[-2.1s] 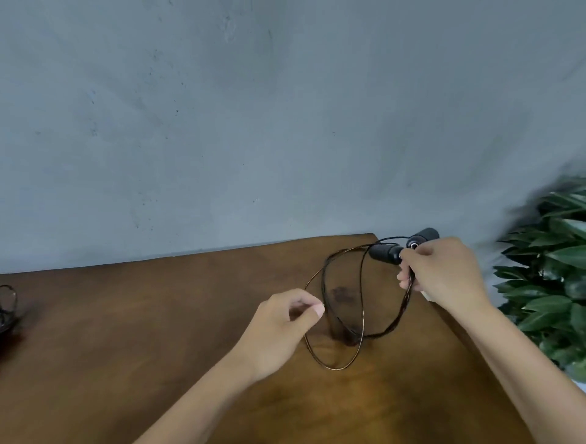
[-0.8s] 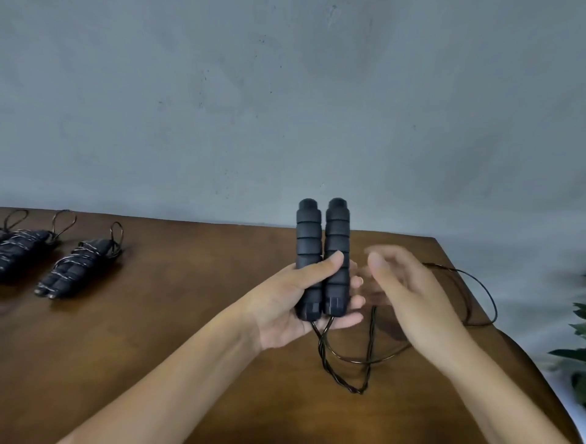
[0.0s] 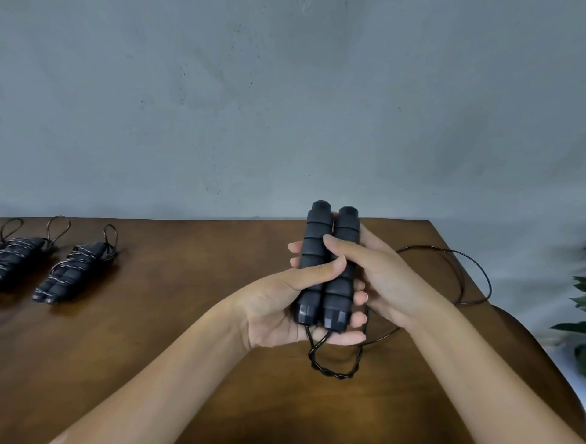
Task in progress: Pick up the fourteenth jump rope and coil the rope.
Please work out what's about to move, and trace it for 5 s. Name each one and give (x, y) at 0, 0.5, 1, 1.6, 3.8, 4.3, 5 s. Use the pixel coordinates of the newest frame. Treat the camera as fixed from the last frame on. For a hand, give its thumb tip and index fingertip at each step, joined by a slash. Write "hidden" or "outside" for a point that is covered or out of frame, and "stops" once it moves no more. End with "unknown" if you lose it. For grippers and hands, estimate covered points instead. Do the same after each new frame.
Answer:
black jump rope with foam handles: (328, 265) (318, 243) (278, 248) (250, 255) (288, 266) (244, 249) (233, 264)
left hand: (349, 265)/(366, 291) (341, 295)/(316, 257) (301, 269)/(301, 261) (273, 274)/(281, 270) (291, 312)/(306, 301) (260, 274)/(277, 256) (246, 284)/(262, 269)
right hand: (321, 239)/(312, 221) (309, 234)/(323, 213) (312, 224)/(307, 221) (282, 343)/(282, 357) (291, 277)/(299, 295) (283, 294)/(261, 266) (291, 316)/(270, 291)

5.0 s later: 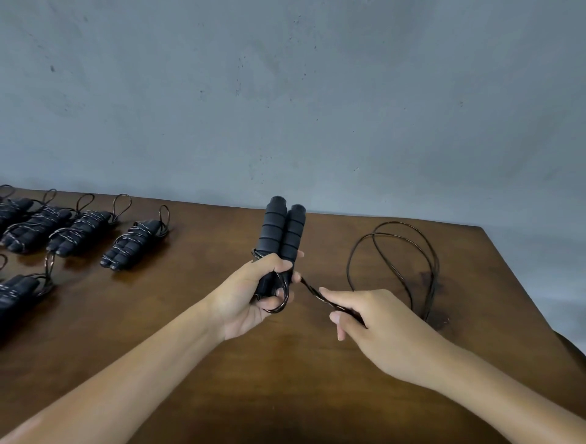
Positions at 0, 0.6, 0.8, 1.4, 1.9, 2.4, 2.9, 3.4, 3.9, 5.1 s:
black jump rope with foam handles: (278, 249) (317, 276) (325, 287) (325, 287) (321, 284) (317, 264) (289, 251) (303, 265) (316, 279) (289, 247)
left hand: (290, 270)/(304, 258) (333, 303)/(327, 279) (348, 314)/(346, 286) (326, 320)/(328, 301) (318, 316)/(325, 302) (319, 295)/(325, 255) (301, 269)/(302, 244) (308, 292)/(317, 254) (310, 296)/(336, 259) (301, 270)/(302, 246)
right hand: (332, 306)/(312, 279) (347, 282)/(330, 281) (336, 274)/(330, 276) (336, 241)/(330, 242) (325, 234)/(322, 241) (342, 257)/(349, 276) (339, 276)/(327, 272) (344, 259)/(325, 247) (335, 255)/(343, 243) (359, 253)/(351, 270)

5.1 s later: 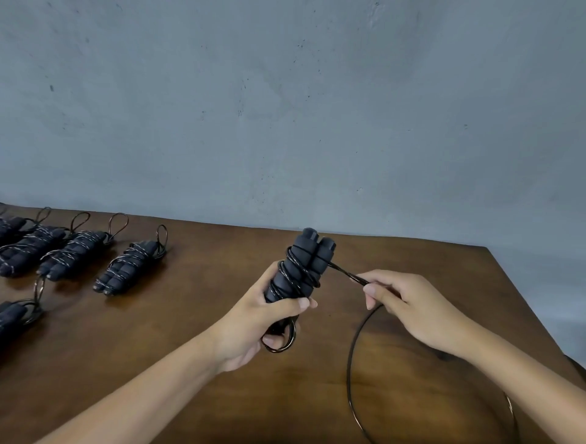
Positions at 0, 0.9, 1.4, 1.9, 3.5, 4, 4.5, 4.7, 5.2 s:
black jump rope with foam handles: (295, 277) (308, 299) (313, 315) (307, 306) (312, 313) (315, 343) (322, 340) (324, 336) (316, 299)
left hand: (308, 305)/(308, 277) (313, 320)/(312, 283) (315, 330)/(322, 283) (318, 331)/(315, 278) (320, 335)/(317, 299) unknown
right hand: (368, 284)/(360, 302) (384, 305)/(347, 291) (342, 250)/(329, 254) (343, 252)/(331, 253) unknown

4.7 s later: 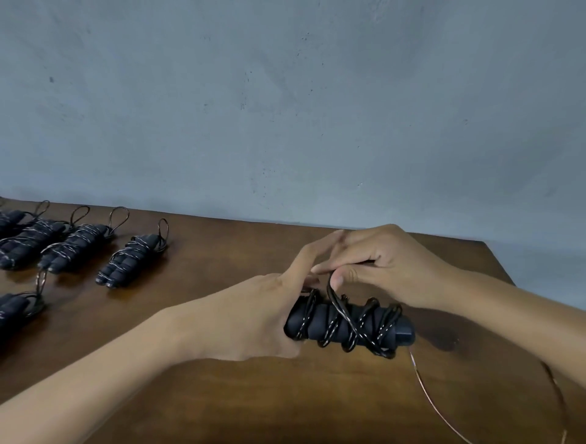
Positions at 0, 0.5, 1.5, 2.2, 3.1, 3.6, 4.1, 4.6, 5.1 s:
black jump rope with foam handles: (331, 323) (322, 288) (292, 268) (306, 286) (242, 314) (205, 330) (164, 308) (146, 366) (116, 359)
left hand: (299, 336)/(342, 239) (312, 329)/(343, 283) (327, 287)/(312, 268) (300, 295)/(332, 286) unknown
right hand: (328, 281)/(313, 272) (336, 285)/(343, 298) (337, 314)/(302, 309) (310, 322)/(324, 284) unknown

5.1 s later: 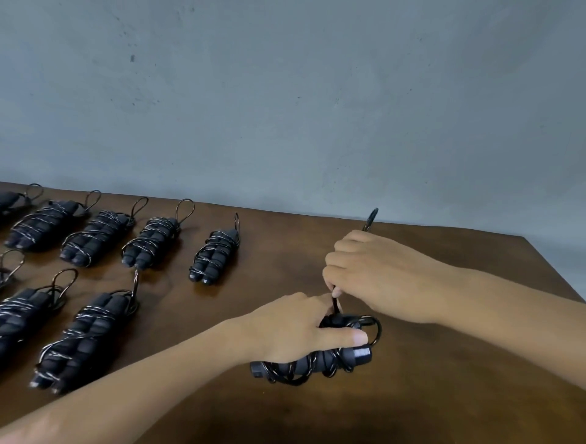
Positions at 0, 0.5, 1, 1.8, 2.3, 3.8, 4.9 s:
black jump rope with foam handles: (311, 357) (314, 338) (312, 338) (320, 333) (313, 307) (330, 311) (406, 409)
left hand: (362, 333)/(327, 327) (332, 298)/(333, 301) (343, 293)/(347, 299) (343, 281)/(347, 297) (323, 261)/(320, 269) (350, 297)/(335, 294) (431, 356)/(416, 359)
right hand: (342, 275)/(345, 289) (372, 303)/(345, 302) (350, 296)/(339, 286) (359, 305)/(360, 292) (390, 304)/(360, 299) (375, 302)/(365, 286) (431, 340)/(426, 331)

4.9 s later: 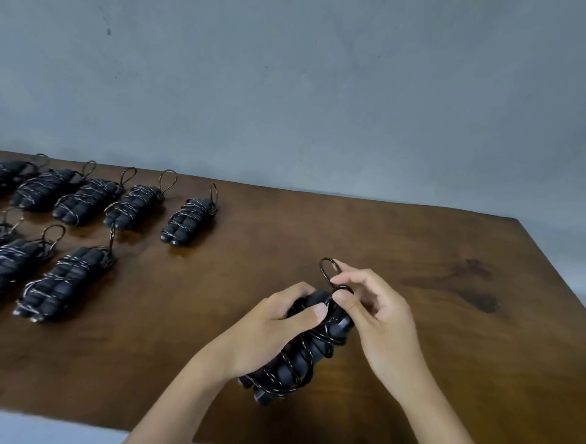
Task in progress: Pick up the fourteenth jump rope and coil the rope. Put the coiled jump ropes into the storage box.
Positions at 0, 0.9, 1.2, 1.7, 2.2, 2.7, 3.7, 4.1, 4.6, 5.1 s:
black jump rope with foam handles: (299, 348) (213, 304) (164, 288) (173, 289) (217, 268) (230, 261) outside outside outside outside
coiled black jump rope: (189, 221) (189, 221) (189, 221) (189, 221) (196, 212) (184, 234) outside outside outside outside
left hand: (326, 303)/(325, 310) (210, 254)/(233, 268) (150, 242)/(189, 245) (162, 226)/(171, 224) (209, 224)/(191, 195) (194, 227)/(176, 213) outside outside outside outside
right hand: (336, 291)/(332, 283) (245, 277)/(252, 261) (166, 275)/(196, 244) (164, 269)/(187, 256) (207, 250)/(222, 247) (219, 244)/(231, 239) outside outside outside outside

